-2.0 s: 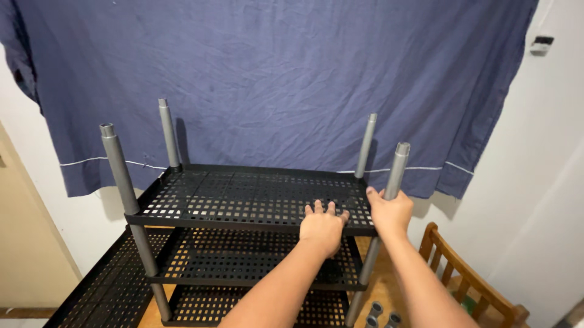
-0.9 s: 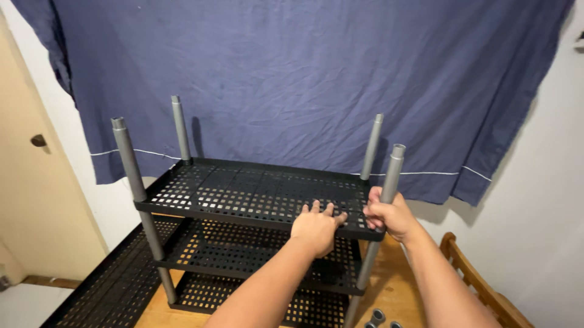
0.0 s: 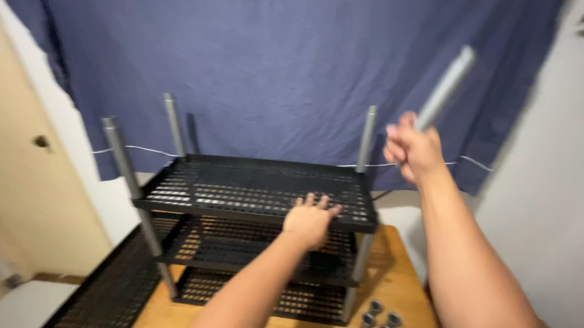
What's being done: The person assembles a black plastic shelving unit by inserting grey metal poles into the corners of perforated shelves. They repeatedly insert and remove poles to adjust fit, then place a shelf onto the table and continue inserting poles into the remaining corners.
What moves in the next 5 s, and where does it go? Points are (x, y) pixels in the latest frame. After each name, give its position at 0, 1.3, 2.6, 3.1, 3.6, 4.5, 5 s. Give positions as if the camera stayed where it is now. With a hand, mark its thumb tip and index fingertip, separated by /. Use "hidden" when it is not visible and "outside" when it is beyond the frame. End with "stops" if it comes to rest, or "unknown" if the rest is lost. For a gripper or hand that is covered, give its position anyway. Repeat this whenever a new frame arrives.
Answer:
grey pole: (436, 102) (292, 184) (301, 225) (293, 215) (333, 219) (423, 246) (405, 279)
short grey tube connector: (368, 321) hidden hidden hidden hidden hidden (379, 291)
left hand: (321, 232)/(339, 206) (249, 196)/(246, 176) (305, 222)/(301, 196) (270, 198)/(269, 182) (331, 223)/(328, 205) (422, 269)/(417, 253) (368, 317)/(362, 301)
right hand: (393, 128)/(402, 128) (343, 182)/(334, 178) (293, 262)/(300, 248) (317, 253)/(316, 238) (332, 267)/(340, 255) (416, 292)/(423, 280) (404, 313)/(408, 304)

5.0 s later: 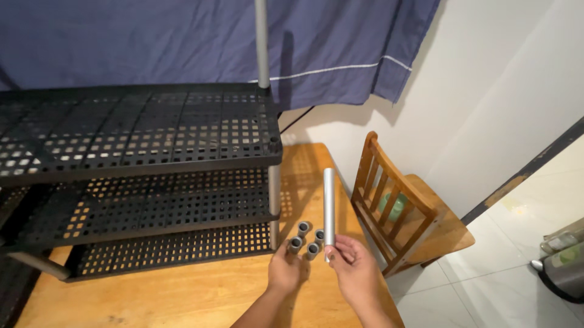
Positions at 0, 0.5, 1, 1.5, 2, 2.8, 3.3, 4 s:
grey pole: (328, 214) (327, 233) (296, 241) (288, 250) (296, 243) (305, 241) (305, 238) (307, 257)
short grey tube connector: (295, 245) (307, 243) (330, 250) (330, 250) (343, 256) (331, 252) (331, 250) (335, 263)
left hand: (299, 256)/(292, 240) (308, 253)/(304, 241) (282, 257)/(288, 256) (297, 263)/(290, 262) (305, 257)/(298, 249) (313, 258)/(307, 252) (313, 257)/(309, 252) (269, 213)/(263, 205)
right hand: (329, 249)/(334, 238) (329, 265)/(333, 255) (299, 269)/(304, 266) (314, 275)/(319, 268) (345, 270)/(348, 249) (330, 260)/(331, 249) (324, 262)/(331, 251) (324, 193)/(327, 169)

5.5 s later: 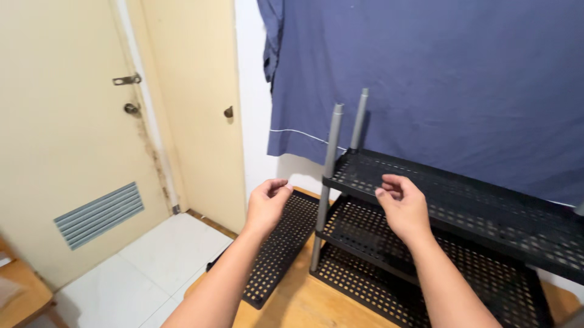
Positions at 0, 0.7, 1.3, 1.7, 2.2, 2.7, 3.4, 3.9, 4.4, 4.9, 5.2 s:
left hand: (289, 186)/(286, 182) (354, 177)/(332, 155) (341, 183)/(321, 172) (344, 183)/(328, 186) (343, 181)/(321, 185) (341, 184)/(326, 193) stops
right hand: (379, 190)/(385, 178) (313, 149)/(331, 147) (317, 148)/(323, 149) (317, 137)/(324, 141) (316, 129)/(329, 124) (321, 128)/(327, 125) (322, 135)/(326, 132) (329, 148)/(339, 146) (328, 154)/(341, 150) stops

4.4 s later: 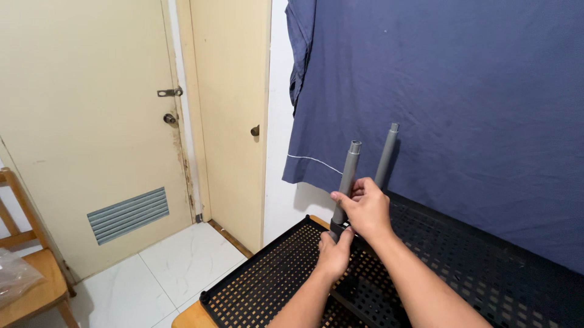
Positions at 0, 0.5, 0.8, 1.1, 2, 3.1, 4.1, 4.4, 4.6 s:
grey pole: (347, 182) (347, 184) (349, 184) (348, 183) (347, 184) (347, 183) (370, 139) (391, 189) (404, 212)
left hand: (349, 228)/(333, 235) (351, 229)/(334, 236) (351, 230)/(335, 238) (352, 229)/(334, 237) (348, 230)/(336, 239) (350, 231)/(332, 237) (351, 227)/(332, 231) (344, 225)/(329, 206) (345, 217)/(348, 209)
right hand: (334, 195)/(351, 192) (335, 198)/(352, 189) (335, 197)/(351, 192) (339, 194)/(344, 186) (321, 193)/(341, 187) (328, 187)/(336, 183) (356, 132)/(354, 143) (396, 175)/(371, 185) (407, 204)/(382, 209)

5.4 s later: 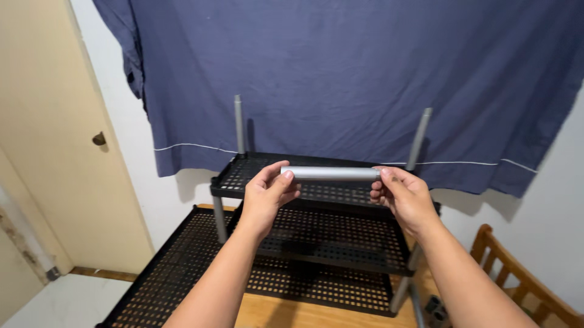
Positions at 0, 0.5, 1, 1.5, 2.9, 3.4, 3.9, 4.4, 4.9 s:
grey pole: (332, 173) (367, 184) (405, 212) (392, 198) (478, 212) (529, 230) (511, 234) (442, 270) (421, 299)
left hand: (288, 172)/(290, 164) (343, 167)/(335, 154) (425, 222)/(422, 195) (384, 193)/(380, 170) (486, 214)/(476, 196) (538, 234)/(529, 217) (519, 262)/(500, 240) (454, 294)/(441, 283) (418, 319)/(410, 309)
right hand: (386, 171)/(373, 170) (405, 207)/(398, 197) (379, 244)/(378, 240) (418, 225)/(409, 213) (456, 265)/(478, 261) (500, 282)/(519, 274) (495, 286)/(508, 277) (447, 316)/(449, 313) (415, 327)/outside

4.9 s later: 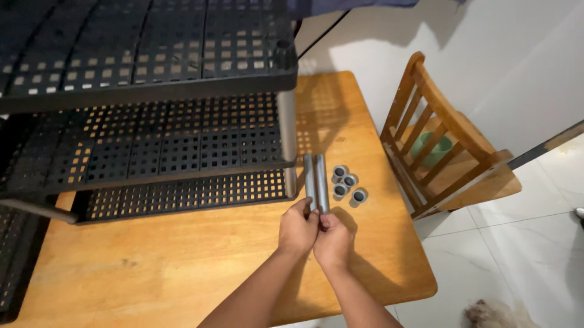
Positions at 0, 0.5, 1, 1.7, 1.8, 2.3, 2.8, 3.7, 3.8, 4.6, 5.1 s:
grey pole: (309, 181) (307, 185) (305, 195) (305, 195) (305, 195) (305, 195) hidden hidden hidden hidden hidden
left hand: (315, 211)/(309, 198) (308, 214)/(307, 200) (308, 200)/(308, 187) outside outside outside outside outside outside unknown
right hand: (315, 216)/(315, 220) (316, 227)/(318, 223) (343, 199)/(341, 191) outside outside outside outside outside outside outside outside

